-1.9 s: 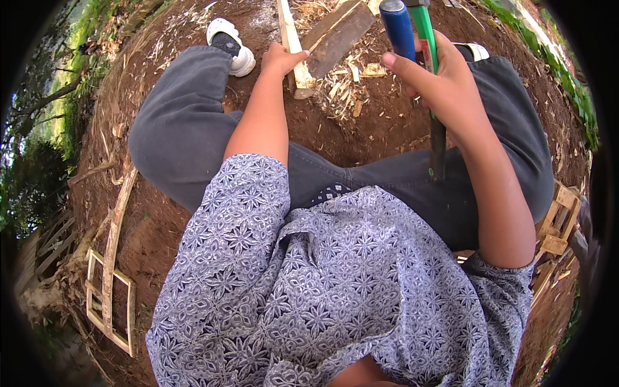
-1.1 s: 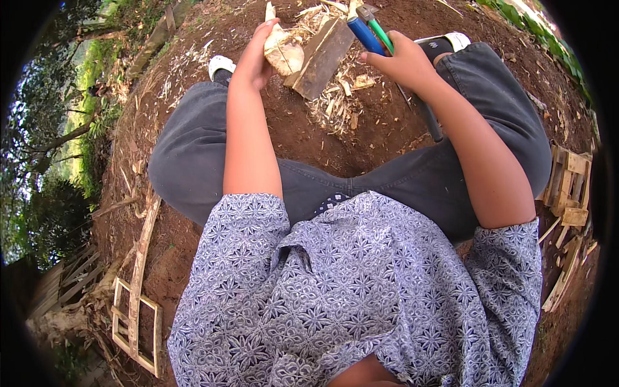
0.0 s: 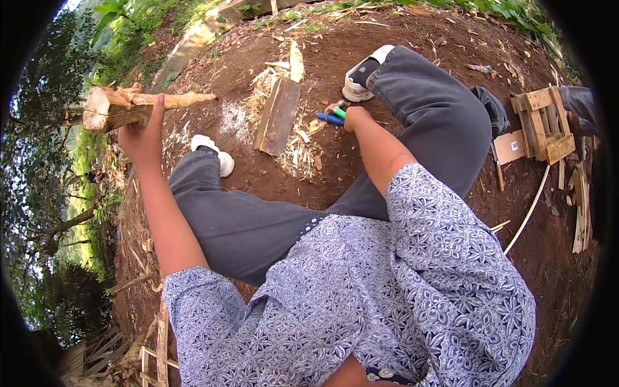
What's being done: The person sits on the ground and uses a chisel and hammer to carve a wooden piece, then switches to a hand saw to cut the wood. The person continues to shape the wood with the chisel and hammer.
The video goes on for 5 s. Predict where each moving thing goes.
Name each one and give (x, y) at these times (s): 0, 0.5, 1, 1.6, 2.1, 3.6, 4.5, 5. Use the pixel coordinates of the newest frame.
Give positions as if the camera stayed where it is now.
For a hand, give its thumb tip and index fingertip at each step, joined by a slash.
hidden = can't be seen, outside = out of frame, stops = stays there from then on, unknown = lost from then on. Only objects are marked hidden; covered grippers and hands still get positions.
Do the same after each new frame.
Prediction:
long carved wooden stick: (135, 104) (152, 97) (156, 98) (149, 97) (137, 120) (121, 104) (122, 108) (112, 109)
green-handled hammer: (341, 113) (336, 130) stops
hand saw with red handle: hidden (465, 233) (432, 160) (506, 140) (102, 182) (34, 225) hidden hidden
left hand: (159, 97)/(138, 88) (162, 91)/(152, 85) (163, 93)/(149, 81) (171, 94)/(158, 93) (158, 112)/(149, 111) (133, 100)/(138, 102) (130, 102)/(132, 106) (127, 98)/(127, 101)
right hand: (349, 128)/(351, 121) (463, 90)/(448, 78) (424, 212)/(431, 205) (529, 186)/(520, 185) (228, 266)/(254, 215) (95, 224)/(110, 199) (12, 184)/(32, 170) unknown

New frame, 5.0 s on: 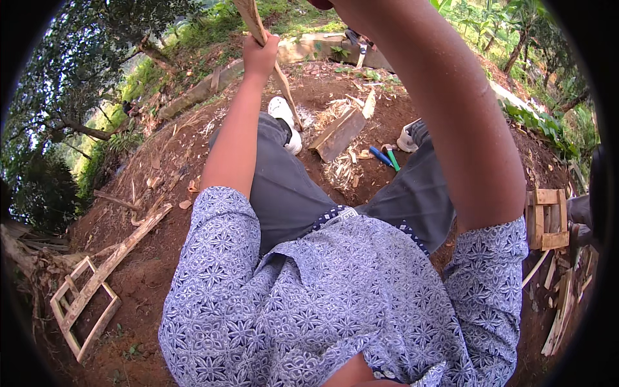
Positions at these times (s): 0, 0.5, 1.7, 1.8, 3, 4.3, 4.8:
long carved wooden stick: (259, 34) (321, 33) (276, 9) (274, 11) outside outside outside
hand saw with red handle: (319, 4) (387, 12) outside outside outside outside outside
left hand: (276, 36)/(272, 38) (329, 35)/(321, 33) outside/(282, 5) outside/(278, 7) outside/(275, 1) outside/(258, 5) (242, 0)/(262, 3)
right hand: outside outside (335, 45)/(366, 64) (327, 34)/(359, 56) outside (190, 8)/outside (207, 13)/(239, 8)

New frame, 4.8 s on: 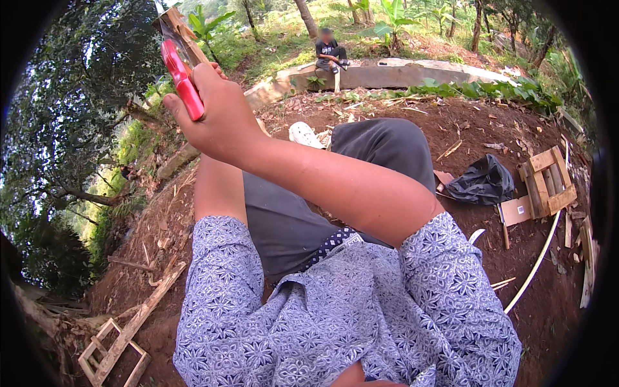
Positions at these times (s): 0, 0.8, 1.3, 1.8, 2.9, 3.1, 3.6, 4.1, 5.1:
long carved wooden stick: (198, 56) (286, 104) (290, 128) (320, 143) (293, 152) (293, 152) (293, 152) (293, 152) (326, 168)
hand saw with red handle: (174, 58) (296, 64) hidden hidden (290, 133) (299, 132) (299, 132) (296, 133) (302, 139)
left hand: (202, 67)/(221, 64) (288, 100)/(256, 89) (271, 62)/(280, 75) (314, 124)/(321, 129) (270, 192)/(270, 184) (267, 208)/(268, 196) (262, 183)/(267, 165) (282, 180)/(291, 158) (342, 161)/(337, 169)
right hand: (169, 101)/(194, 90) (309, 49)/(320, 78) unknown

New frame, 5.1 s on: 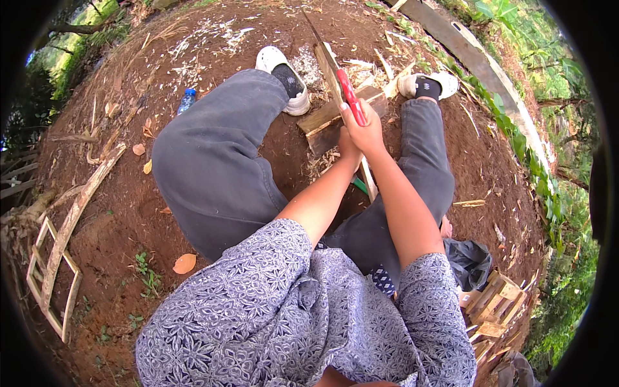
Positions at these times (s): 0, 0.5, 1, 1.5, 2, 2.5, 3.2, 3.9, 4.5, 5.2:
long carved wooden stick: (341, 111) (344, 119) (354, 120) (353, 117) (357, 116) (359, 117) stops
hand saw with red handle: (339, 73) (328, 49) (338, 54) (335, 72) (333, 55) (336, 59) (345, 54) (338, 51) (363, 50) (344, 54)
left hand: (367, 124)/(354, 123) (359, 125)/(357, 127) (362, 132)/(357, 133) (362, 131)/(358, 130) (364, 131)/(358, 130) stops
right hand: (341, 106)/(350, 116) (330, 62)/(339, 52) (334, 43)/(339, 46) (344, 76)/(353, 65) (331, 44)/(335, 40) (340, 41)/(342, 38) (340, 23)/(334, 30) (343, 23)/(338, 33) (366, 19)/(363, 23) (350, 30)/(343, 37)

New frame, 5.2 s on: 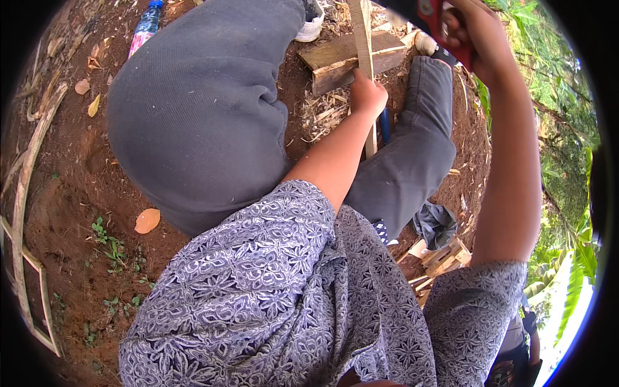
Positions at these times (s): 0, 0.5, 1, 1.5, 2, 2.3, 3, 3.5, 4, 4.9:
hand saw with red handle: (426, 14) (456, 42) (423, 16) (409, 5) (440, 19) outside (411, 1) (402, 1) (428, 9) (461, 13)
right hand: outside (508, 45)/(487, 28) outside outside (492, 16)/outside outside outside outside (490, 2)/outside (524, 18)/outside

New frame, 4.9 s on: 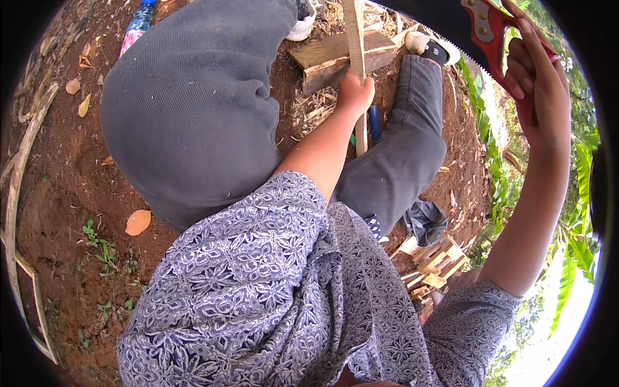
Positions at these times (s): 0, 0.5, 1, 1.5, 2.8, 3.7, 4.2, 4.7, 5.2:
long carved wooden stick: (358, 64) (363, 65) (368, 68) (373, 67) (376, 56) (359, 48) (363, 65) (369, 59) (372, 19)
hand saw with red handle: (464, 21) (474, 24) (453, 3) hidden outside outside outside outside (397, 25)
left hand: (374, 83)/(370, 79) (374, 80)/(367, 74) (375, 81)/(367, 73) outside/(374, 3) outside outside outside outside outside
right hand: (528, 30)/(509, 11) (528, 10)/(511, 2) outside unknown

